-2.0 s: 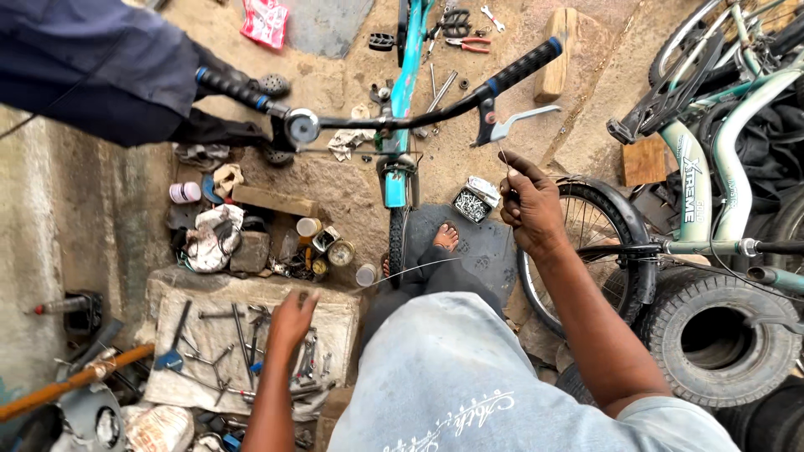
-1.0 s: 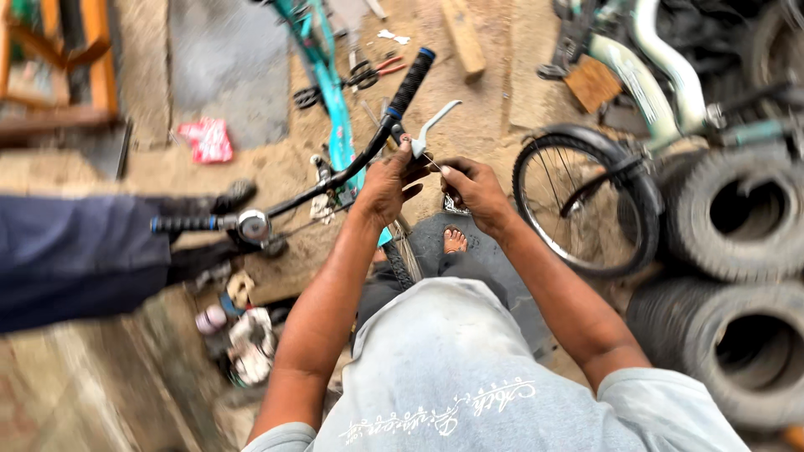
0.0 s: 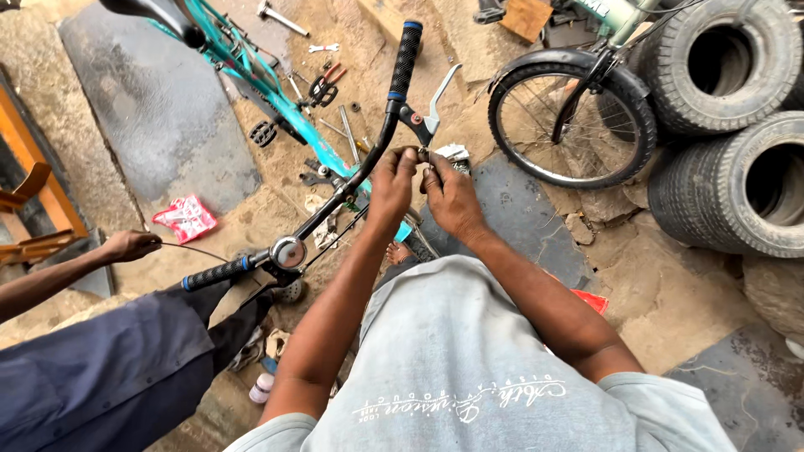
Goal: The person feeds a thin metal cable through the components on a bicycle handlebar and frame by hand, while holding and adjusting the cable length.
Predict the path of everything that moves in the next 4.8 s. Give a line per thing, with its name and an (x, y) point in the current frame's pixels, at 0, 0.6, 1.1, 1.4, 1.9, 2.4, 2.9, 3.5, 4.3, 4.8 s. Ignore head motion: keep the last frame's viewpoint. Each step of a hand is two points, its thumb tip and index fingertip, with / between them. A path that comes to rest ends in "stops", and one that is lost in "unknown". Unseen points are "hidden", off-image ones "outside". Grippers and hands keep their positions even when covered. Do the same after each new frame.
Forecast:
left hand: (409, 148)/(417, 153) (415, 144)/(429, 156) (419, 144)/(432, 153) (415, 147)/(421, 152) (416, 142)/(427, 158) (416, 144)/(426, 156) (418, 143)/(431, 158) (416, 146)/(429, 156) (435, 80)/(397, 50) (445, 62)/(394, 13)
right hand: (427, 172)/(421, 161) (423, 180)/(417, 176) (420, 173)/(417, 171) (422, 173)/(419, 171) (421, 176)/(415, 169) (420, 180)/(414, 172) (419, 176)/(419, 174) (417, 175)/(419, 174) (417, 163)/(414, 169) (410, 162)/(405, 168)

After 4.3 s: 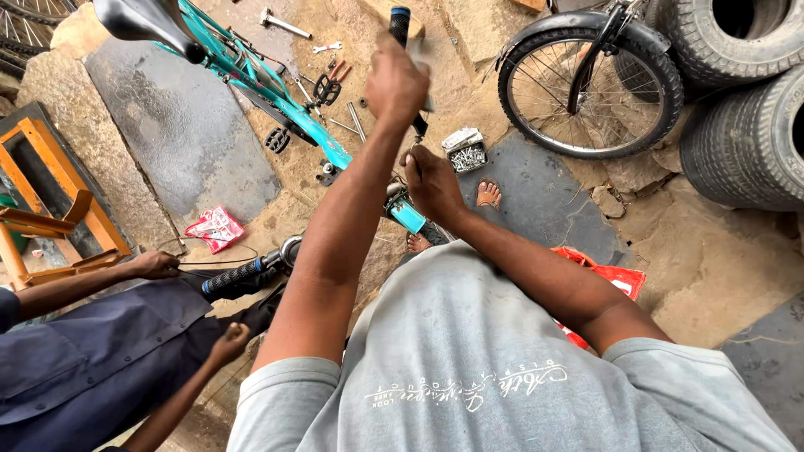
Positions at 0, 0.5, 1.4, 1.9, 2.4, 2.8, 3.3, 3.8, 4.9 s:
thin metal brake cable: hidden hidden hidden hidden hidden hidden (400, 198) (438, 237) (324, 303)
left hand: (426, 65)/(384, 37) (433, 46)/outside (432, 140)/(406, 128) (427, 139)/(408, 138) (426, 138)/(403, 133) (393, 196)/(363, 162) (318, 354)/(316, 353) (329, 377)/(322, 374) (378, 292)/(383, 285)
right hand: (408, 157)/(408, 163) (403, 157)/(399, 163) (402, 179)/(396, 174) (398, 192)/(396, 191) (397, 193)/(393, 193) (391, 188)/(381, 191) (406, 159)/(394, 166) (494, 62)/(479, 74) (412, 284)/(410, 270)

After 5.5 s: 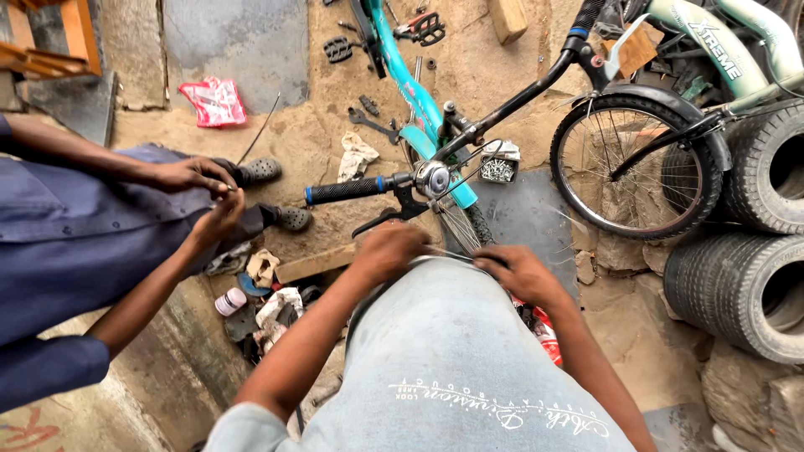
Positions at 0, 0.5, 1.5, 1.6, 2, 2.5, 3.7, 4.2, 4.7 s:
thin metal brake cable: (446, 255) (594, 273) (590, 270) (593, 275) (633, 284) (593, 209) (542, 220) stops
black cable housing: (251, 146) (274, 144) (357, 153) (371, 152) (461, 136) (509, 186) (478, 169) (481, 182) (477, 185)
teal bicycle: (417, 98) (417, 98) (417, 98) (417, 98) (417, 98) (417, 98) (465, 60) stops
left hand: (417, 250)/(417, 241) (280, 198)/(263, 170) (259, 142)/(258, 131) (279, 115)/(277, 105) (494, 52)/(508, 47) (533, 183)/(521, 192) (490, 141)/(489, 144) (498, 152)/(493, 153) (499, 155)/(493, 156)
right hand: (482, 266)/(480, 253) (587, 287)/(580, 286) (634, 299)/(624, 298) (640, 307)/(629, 304) (586, 278)/(578, 272) (510, 249)/(520, 241) (478, 343)/(473, 343) (478, 342)/(473, 339) (477, 338)/(472, 335)

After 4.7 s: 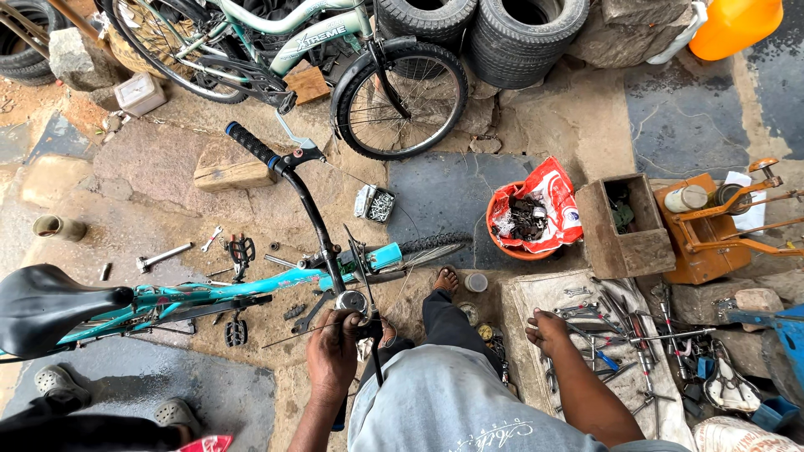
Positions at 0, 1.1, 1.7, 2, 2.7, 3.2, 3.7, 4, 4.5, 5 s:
thin metal brake cable: (421, 226) hidden hidden hidden (419, 206) (420, 219) hidden hidden hidden outside
black cable housing: (376, 355) (381, 347) (388, 349) (390, 347) (392, 351) (407, 353) (403, 355) (403, 342) (321, 438) outside
teal bicycle: (276, 280) (284, 278) (287, 278) (285, 280) (281, 284) (319, 271) (317, 265) (292, 274) (280, 272) (280, 272)
left hand: (354, 314)/(355, 314) (363, 306)/(362, 307) (368, 305)/(367, 306) (367, 307)/(367, 307) (378, 309)/(375, 305) (371, 324)/(375, 317) (369, 329)/(373, 319) (373, 302)/(375, 293) (286, 425)/(306, 425) outside
right hand: (532, 304)/(530, 307) (526, 253)/(455, 264) (677, 246)/(588, 266) (705, 197)/(611, 216) (469, 228)/(463, 238) (541, 361)/(540, 366) (537, 318)/(536, 320) (514, 246)/(509, 251) (448, 259)/(447, 264) (483, 313)/(485, 312)

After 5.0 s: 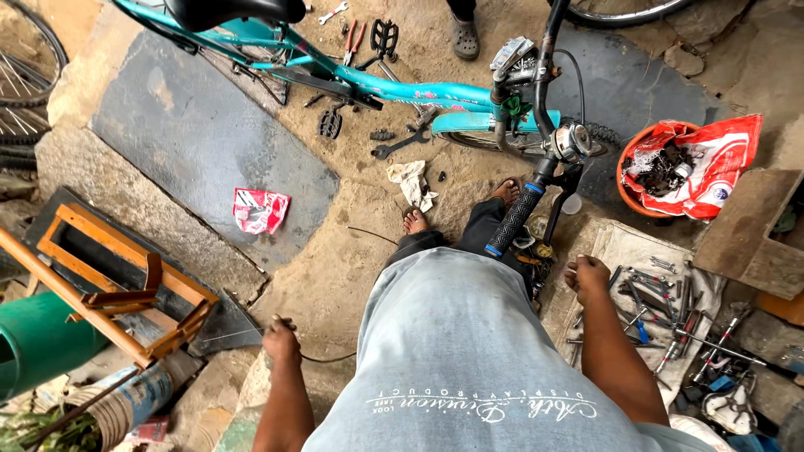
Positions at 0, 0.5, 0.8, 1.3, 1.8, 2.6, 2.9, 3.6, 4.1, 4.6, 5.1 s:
thin metal brake cable: (402, 296) (429, 184) (436, 225) (427, 221) (437, 214) (461, 185) (422, 222) (462, 197) (499, 179) (485, 175) (312, 252)
black cable housing: (324, 359) (354, 313) (357, 310) (369, 309) (387, 335) (336, 343) (310, 313) (303, 287) (319, 285) (334, 287) (353, 298)
left hand: (273, 307)/(290, 312) (320, 272)/(326, 273) (321, 304)/(328, 305) (339, 321)/(348, 321) (347, 323)/(357, 325) (326, 284)/(336, 289) (316, 264)/(326, 269) (318, 237)/(326, 245) (334, 237)/(342, 246) (346, 236)/(354, 243) (351, 241)/(360, 246)
right hand: (576, 249)/(576, 249) (574, 230)/(572, 231) (569, 218)/(568, 219) (549, 203)/(547, 207) (556, 193)/(554, 198) (566, 229)/(562, 230) (561, 240)/(560, 241) (716, 237)/(711, 235) outside outside outside

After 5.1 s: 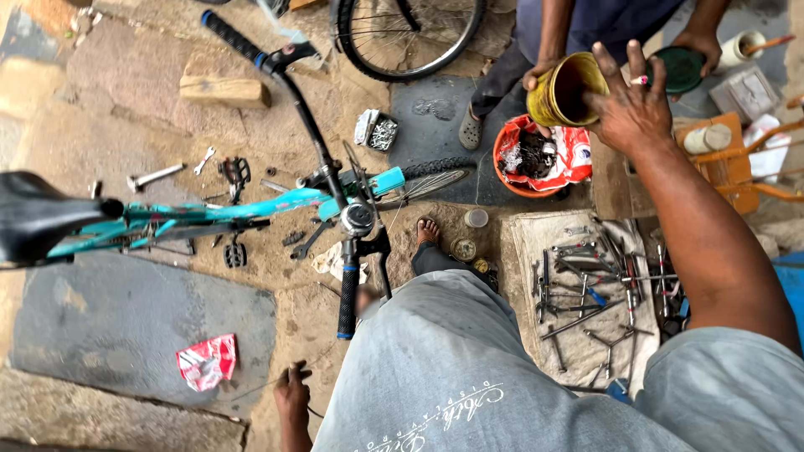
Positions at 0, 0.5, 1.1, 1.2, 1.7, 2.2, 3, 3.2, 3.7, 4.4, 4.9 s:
thin metal brake cable: (258, 389) (313, 292) (402, 202) (352, 117) (388, 134) (350, 101) (340, 131) (332, 131) (371, 187) (350, 172) (355, 190)
black cable housing: (315, 412) (322, 350) (329, 251) (358, 251) (370, 162) (345, 163) (340, 161) (338, 168) (373, 250) (366, 270) (365, 269)
left hand: (291, 359)/(303, 359) (278, 306)/(296, 303) (376, 265)/(388, 257) (381, 246)/(385, 232) (387, 149)/(370, 142) (371, 115)/(344, 113) (389, 167)/(400, 173) (391, 199)/(405, 206) (398, 229)/(412, 239) (390, 238)/(405, 252) (388, 239)/(405, 250)
right hand: (585, 126)/(588, 103) (540, 135)/(549, 80) (366, 35)/(338, 61) (360, 40)/(331, 73) (425, 66)/(395, 79) (672, 113)/(686, 90) (630, 133)/(652, 88) (605, 124)/(614, 88) (344, 123)/(317, 100) (352, 132)/(320, 118) (364, 113)/(324, 121)

